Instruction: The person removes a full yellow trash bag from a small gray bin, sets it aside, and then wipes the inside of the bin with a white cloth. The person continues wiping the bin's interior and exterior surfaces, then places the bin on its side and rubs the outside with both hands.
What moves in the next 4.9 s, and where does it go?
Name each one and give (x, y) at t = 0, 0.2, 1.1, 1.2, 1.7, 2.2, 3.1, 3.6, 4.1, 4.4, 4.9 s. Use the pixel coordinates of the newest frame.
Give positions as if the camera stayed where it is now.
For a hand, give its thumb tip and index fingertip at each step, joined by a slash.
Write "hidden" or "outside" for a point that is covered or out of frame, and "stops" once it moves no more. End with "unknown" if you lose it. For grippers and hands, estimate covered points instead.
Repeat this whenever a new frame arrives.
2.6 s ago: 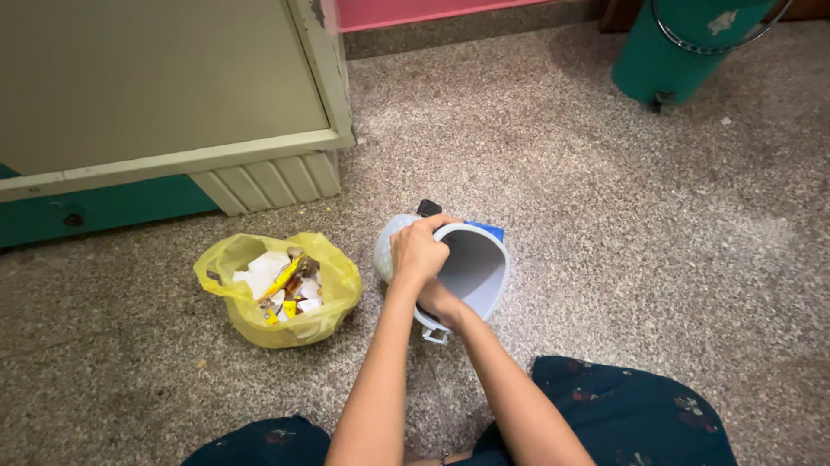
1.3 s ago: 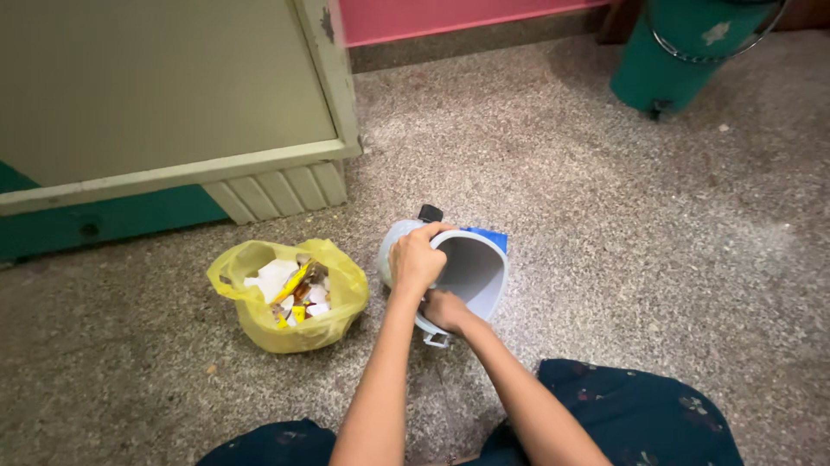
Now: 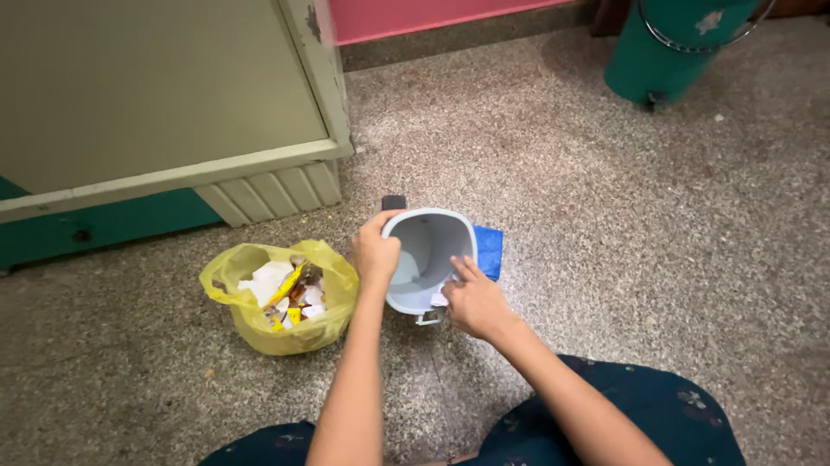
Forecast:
small gray dotted pedal bin: (429, 260) (426, 263) (441, 274) (438, 268) (445, 269) (445, 270) (417, 253) (416, 258) (420, 260) (422, 258) (414, 265)
white wiping cloth: (440, 298) (408, 308) (394, 307) (392, 307) (413, 310) (416, 319) (428, 300) (434, 291) (415, 309) (421, 302) (428, 291)
left hand: (388, 238)/(400, 212) (389, 243)/(402, 214) (399, 247)/(420, 213) (398, 246)/(416, 212) (417, 237)/(432, 213) (414, 242)/(431, 215) (402, 232)/(403, 203) (397, 233)/(418, 205) (409, 235)/(431, 213) (408, 235)/(435, 214) (411, 241)/(436, 219)
right hand: (446, 305)/(442, 294) (423, 318)/(423, 307) (380, 302)/(392, 291) (388, 313)/(400, 297) (400, 324)/(417, 304) (416, 330)/(413, 303) (394, 298)/(399, 278) (439, 295)/(426, 285) (423, 325)/(401, 293) (393, 339)/(390, 287) (427, 293)/(422, 277)

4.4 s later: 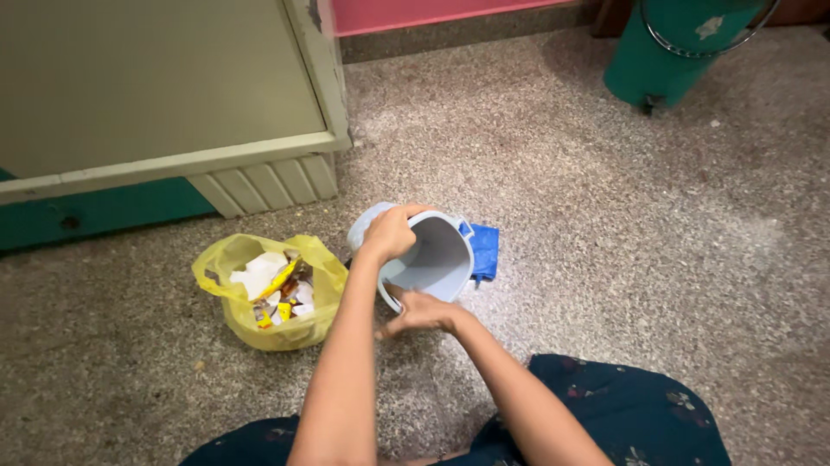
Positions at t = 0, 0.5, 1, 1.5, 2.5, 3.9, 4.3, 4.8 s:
small gray dotted pedal bin: (418, 256) (410, 263) (425, 263) (437, 265) (435, 274) (450, 270) (433, 273) (446, 277)
white wiping cloth: (416, 300) (424, 289) (412, 257) hidden hidden hidden hidden hidden
left hand: (404, 233)/(432, 211) (407, 239)/(433, 217) (385, 232)/(397, 207) (403, 231)/(407, 216) (401, 242)/(417, 218) (420, 239)/(432, 215) (392, 247)/(409, 219) (414, 245)/(430, 223)
right hand: (387, 337)/(386, 284) (423, 291)/(418, 275) (417, 254)/(411, 250) (417, 273)/(407, 270) (421, 290)/(422, 283) (436, 261)/(429, 250) (413, 266)/(408, 265) (415, 269)/(415, 271)

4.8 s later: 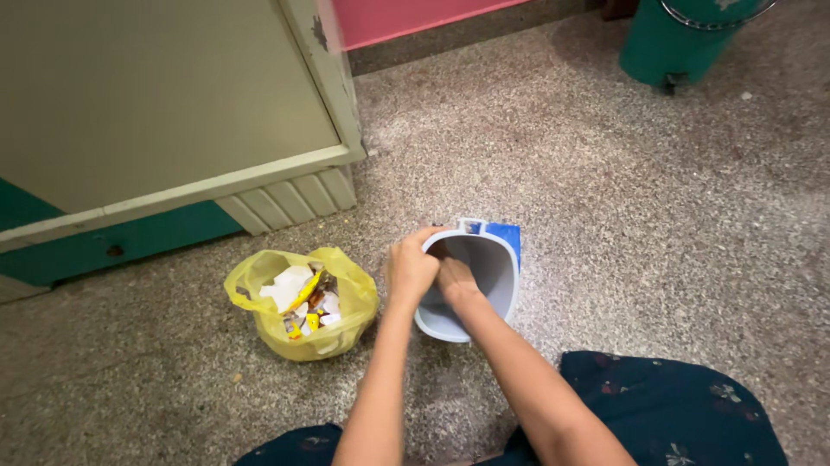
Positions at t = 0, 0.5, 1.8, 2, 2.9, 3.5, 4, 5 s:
small gray dotted pedal bin: (464, 282) (469, 283) (456, 287) (454, 286) (463, 282) (451, 277) (428, 269) (413, 251)
white wiping cloth: hidden (454, 272) hidden hidden hidden hidden (422, 318) (483, 239)
left hand: (430, 252)/(444, 230) (438, 251)/(450, 227) (413, 264)/(430, 234) (412, 262)/(429, 234) (424, 260)/(444, 229) (404, 261)/(417, 230) (385, 265)/(378, 231) (463, 276)/(445, 279)
right hand: (434, 274)/(435, 276) (452, 288)/(453, 278) (431, 303)/(435, 298) (424, 305)/(425, 298) (406, 279)/(405, 274) (424, 314)/(422, 317) (433, 333)/(426, 322) (489, 228)/(477, 223)

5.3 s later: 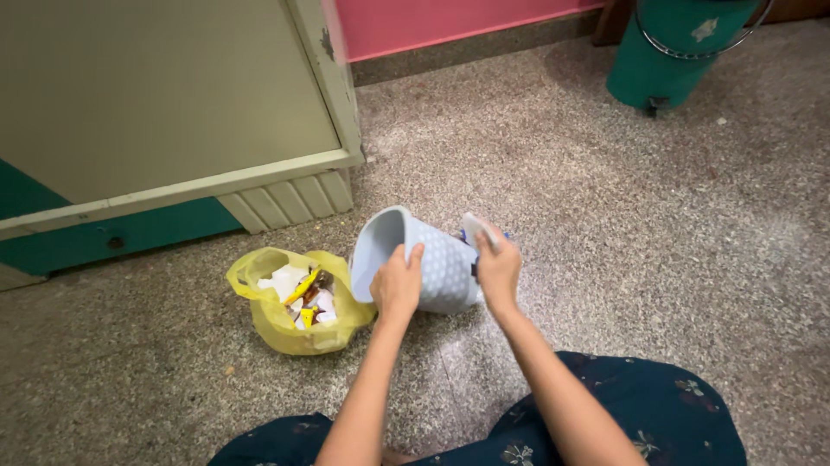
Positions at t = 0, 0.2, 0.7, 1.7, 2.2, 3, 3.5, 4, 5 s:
small gray dotted pedal bin: (418, 263) (425, 264) (429, 265) (436, 259) (421, 278) (423, 274) stops
white wiping cloth: (477, 232) (440, 263) (474, 249) (468, 257) (425, 304) (390, 270) (393, 262) (387, 278) (442, 281)
left hand: (419, 247)/(406, 253) (405, 246)/(402, 259) (426, 248)/(429, 257) (400, 260)/(402, 259) (373, 253)/(375, 263) (375, 251)/(377, 264) (374, 248)/(378, 260) (376, 247)/(378, 259) (366, 249)/(366, 254)
right hand: (478, 236)/(477, 223) (444, 272)/(437, 244) (471, 254)/(470, 235) (478, 279)/(462, 239) (438, 306)/(427, 277) (393, 272)/(382, 248) (402, 262)/(390, 245) (397, 275)/(387, 251) (458, 297)/(439, 266)

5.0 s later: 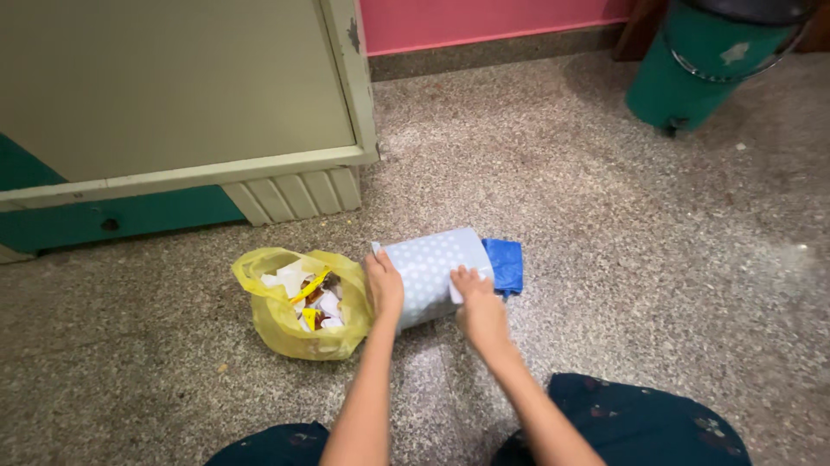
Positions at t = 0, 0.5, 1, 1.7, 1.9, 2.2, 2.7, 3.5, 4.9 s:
white wiping cloth: (458, 289) (420, 285) (439, 264) (464, 238) (471, 231) hidden hidden hidden hidden
left hand: (380, 249)/(379, 254) (381, 251)/(383, 256) (380, 251)/(383, 257) (379, 254)/(383, 258) (379, 255)/(384, 260) (379, 254)/(385, 258) (380, 252)/(384, 256) (378, 250)/(384, 253) (389, 269)/(392, 267)
right hand: (474, 306)/(456, 273) (406, 305)/(417, 265) (402, 288)/(397, 258) (406, 282)/(397, 254) (447, 247)/(448, 229) (402, 274)/(399, 247) (431, 262)/(441, 237) (403, 308)/(402, 276) (450, 268)/(454, 243)

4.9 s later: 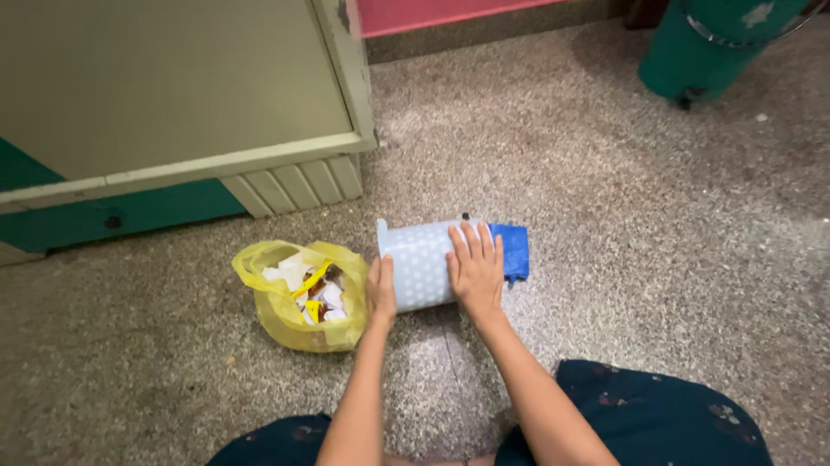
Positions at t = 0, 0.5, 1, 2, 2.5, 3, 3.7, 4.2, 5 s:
small gray dotted pedal bin: (434, 264) (430, 264) (433, 263) (439, 257) (442, 259) (441, 264) (447, 268) (451, 269) (446, 287)
left hand: (387, 256)/(392, 254) (374, 222)/(377, 232) (376, 229)/(383, 239) (385, 261)/(391, 256) (383, 235)/(384, 239) (383, 240)/(384, 246) (393, 249)/(393, 253) (397, 251)/(397, 255) (399, 243)/(408, 255)
right hand: (449, 253)/(453, 228) (430, 252)/(439, 227) (453, 239)/(455, 221) (424, 242)/(430, 212) (411, 249)/(419, 221) (425, 224)/(443, 216) (460, 219)/(473, 224) (446, 247)/(449, 228) (471, 274)/(472, 258)

